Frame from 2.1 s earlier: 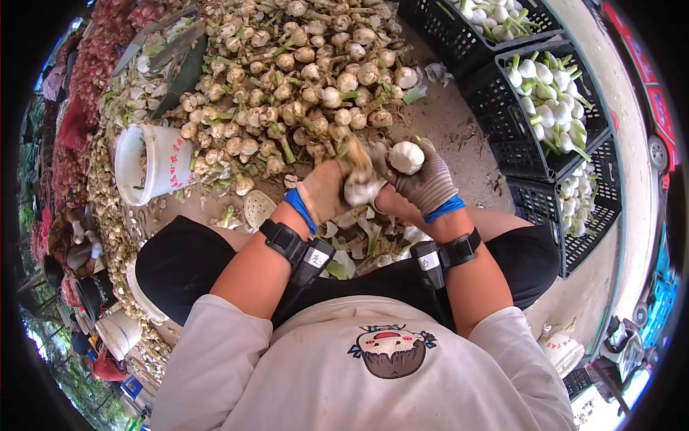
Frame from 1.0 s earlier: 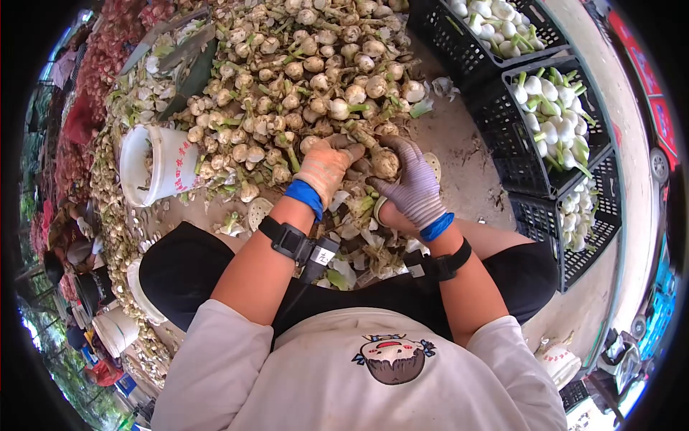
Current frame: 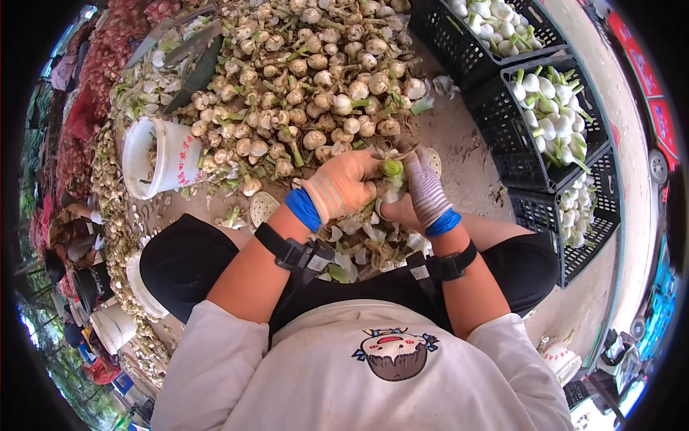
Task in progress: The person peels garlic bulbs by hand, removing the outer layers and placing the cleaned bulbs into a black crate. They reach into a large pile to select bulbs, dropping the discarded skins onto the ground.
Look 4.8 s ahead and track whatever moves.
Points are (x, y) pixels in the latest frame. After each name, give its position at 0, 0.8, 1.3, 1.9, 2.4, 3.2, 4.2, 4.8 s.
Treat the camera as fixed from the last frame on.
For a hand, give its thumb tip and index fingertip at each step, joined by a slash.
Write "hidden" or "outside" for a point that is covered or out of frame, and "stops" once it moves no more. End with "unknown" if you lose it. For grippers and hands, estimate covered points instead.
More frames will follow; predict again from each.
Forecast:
garlic bulb: (396, 176) (412, 170) hidden hidden hidden hidden hidden hidden
garlic bulb: hidden hidden hidden (368, 151) (391, 166) (367, 160) (369, 169) (378, 168)
left hand: (384, 182)/(389, 169) (365, 199)/(371, 193) (341, 160)/(347, 141) (361, 158)/(363, 148) (383, 165)/(388, 150) (357, 171)/(349, 165) stops
right hand: (403, 151)/(398, 147) (419, 144)/(401, 137) (457, 88)/(434, 89) (371, 176)/(379, 139) (403, 153)/(407, 133) (362, 191)/(372, 159) (381, 189)/(379, 150) (384, 181)/(386, 152)

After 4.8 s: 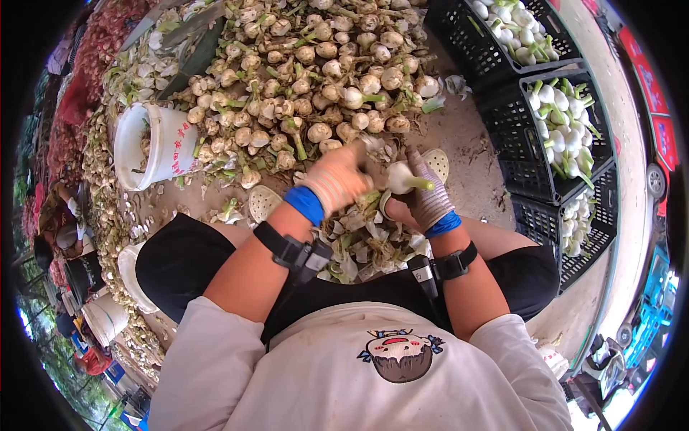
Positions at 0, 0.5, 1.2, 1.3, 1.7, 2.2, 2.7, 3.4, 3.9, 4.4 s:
garlic bulb: (399, 178) (389, 192) (512, 21) (512, 21) hidden hidden hidden hidden hidden hidden
garlic bulb: hidden hidden hidden (319, 112) (380, 141) (415, 178) (432, 171) hidden hidden hidden
garlic bulb: hidden hidden hidden hidden hidden hidden hidden (423, 127) (449, 148) (453, 190)
left hand: (377, 176)/(368, 167) (386, 171)/(382, 156) (293, 119)/(290, 109) (308, 105)/(306, 100) (357, 143)/(362, 126) (385, 167)/(390, 157) (379, 171)/(387, 153) (410, 114)/(408, 105) (422, 155)/(422, 141) (410, 173)/(419, 158)
right hand: (396, 185)/(399, 154) (390, 200)/(384, 163) (492, 84)/(476, 78) (407, 104)/(414, 89) (386, 155)/(386, 119) (431, 159)/(425, 148) (440, 149)/(425, 145) (424, 142)/(441, 112) (455, 151)/(446, 138) (449, 174)/(441, 155)

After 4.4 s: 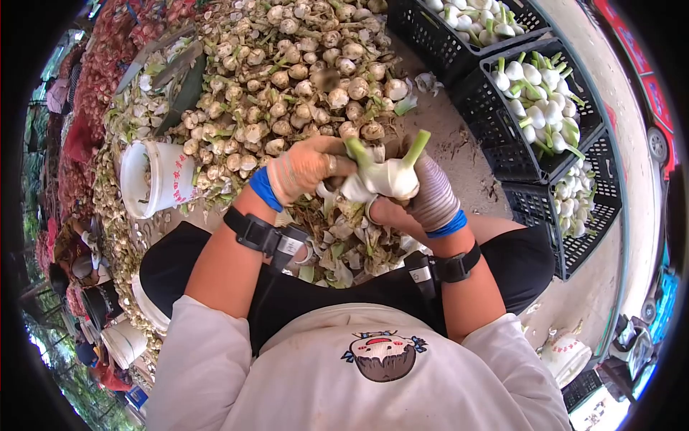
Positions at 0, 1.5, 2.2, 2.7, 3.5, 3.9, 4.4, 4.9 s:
garlic bulb: (401, 180) (402, 145) hidden hidden hidden hidden hidden hidden
garlic bulb: hidden hidden hidden (386, 153) (397, 157) (597, 166) hidden hidden
left hand: (354, 171)/(367, 156) (397, 150)/(391, 133) (365, 164)/(366, 156) (378, 140)/(376, 150) (358, 155)/(363, 139) (367, 114)/(375, 93) (406, 132)/(400, 125) (386, 140)/(377, 139)
right hand: (388, 165)/(383, 149) (422, 135)/(405, 152) (410, 137)/(410, 135) (384, 167)/(391, 136) (410, 136)/(398, 145) (544, 125)/(526, 106) (392, 141)/(414, 114) (410, 140)/(410, 121)

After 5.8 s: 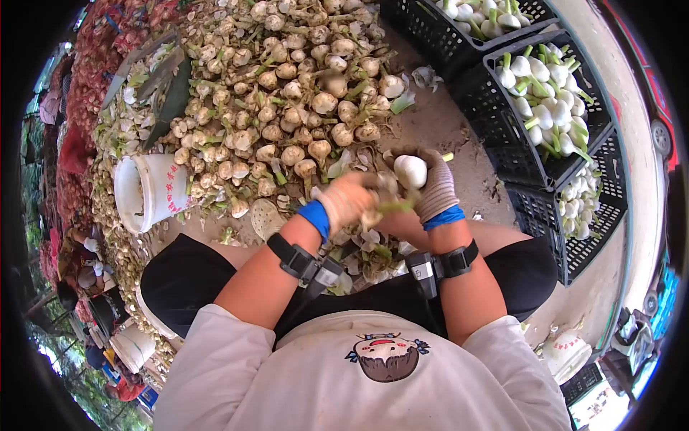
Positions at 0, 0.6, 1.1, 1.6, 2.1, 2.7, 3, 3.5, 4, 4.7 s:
garlic bulb: hidden hidden (385, 164) (380, 184) (389, 179) hidden hidden hidden hidden hidden
garlic bulb: hidden hidden hidden hidden hidden hidden (374, 153) (385, 168) (366, 207) (365, 174)
left hand: (391, 204)/(389, 193) (358, 141)/(353, 132) (365, 172)/(360, 151) (371, 198)/(375, 179) (345, 176)/(349, 150) (304, 122)/(286, 105) (358, 180)/(365, 158) (358, 167)/(356, 156) (340, 166)/(342, 152) (342, 175)/(324, 153)
right hand: (418, 145)/(405, 147) (426, 124)/(414, 129) (370, 176)/(384, 138) (394, 150)/(378, 153) (398, 152)/(383, 152) (451, 109)/(423, 112) (361, 165)/(380, 136) (380, 174)/(379, 148) (391, 144)/(364, 157) (362, 194)/(367, 155)

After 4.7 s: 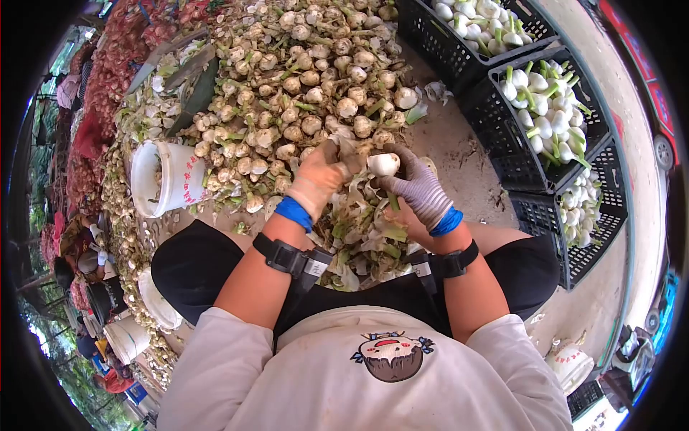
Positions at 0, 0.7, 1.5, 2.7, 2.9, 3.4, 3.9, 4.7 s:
garlic bulb: (383, 164) (350, 214) (450, 124) hidden hidden hidden hidden hidden
garlic bulb: hidden hidden hidden (414, 159) (397, 169) (405, 163) (415, 176) (474, 151)
left hand: (363, 162)/(346, 146) (313, 155)/(314, 143) (349, 155)/(327, 146) (385, 155)/(368, 148) (398, 152)/(386, 146) (380, 161)/(378, 155) (356, 136)/(359, 133) (382, 178)/(374, 163)
right hand: (381, 180)/(385, 149) (361, 231)/(357, 185) (462, 141)/(470, 127) (408, 175)/(433, 134) (391, 185)/(406, 133) (398, 167)/(410, 139) (450, 144)/(405, 160) (492, 139)/(479, 130)

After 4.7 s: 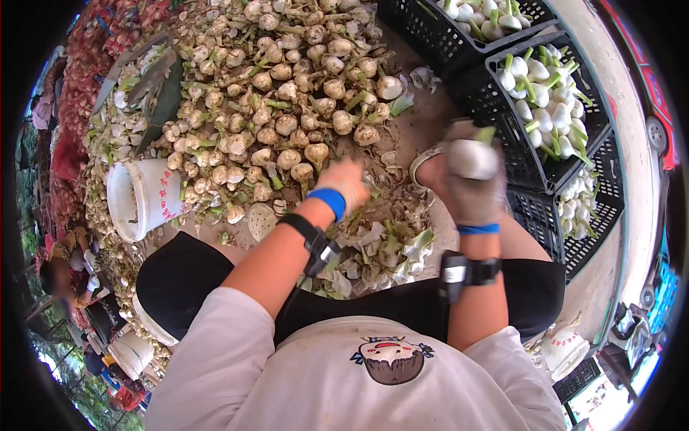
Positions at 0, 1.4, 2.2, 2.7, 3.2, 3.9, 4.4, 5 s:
garlic bulb: hidden (403, 172) (408, 184) (459, 150) (532, 93) hidden hidden hidden
garlic bulb: hidden hidden hidden hidden (377, 132) (392, 168) (396, 179) (411, 177)
left hand: (368, 186)/(357, 168) (367, 169)/(369, 151) (366, 188)/(372, 175) (400, 144)/(378, 128) (381, 146)/(360, 127) (376, 154)/(376, 146) (379, 183)/(373, 168) (374, 187)/(384, 181)
right hand: (492, 144)/(478, 135) (423, 169)/(399, 155) (421, 158)/(407, 156) (475, 134)/(460, 126) (543, 125)/(518, 101) (390, 184)/(398, 143) (413, 156)/(405, 147) (423, 159)/(405, 157)

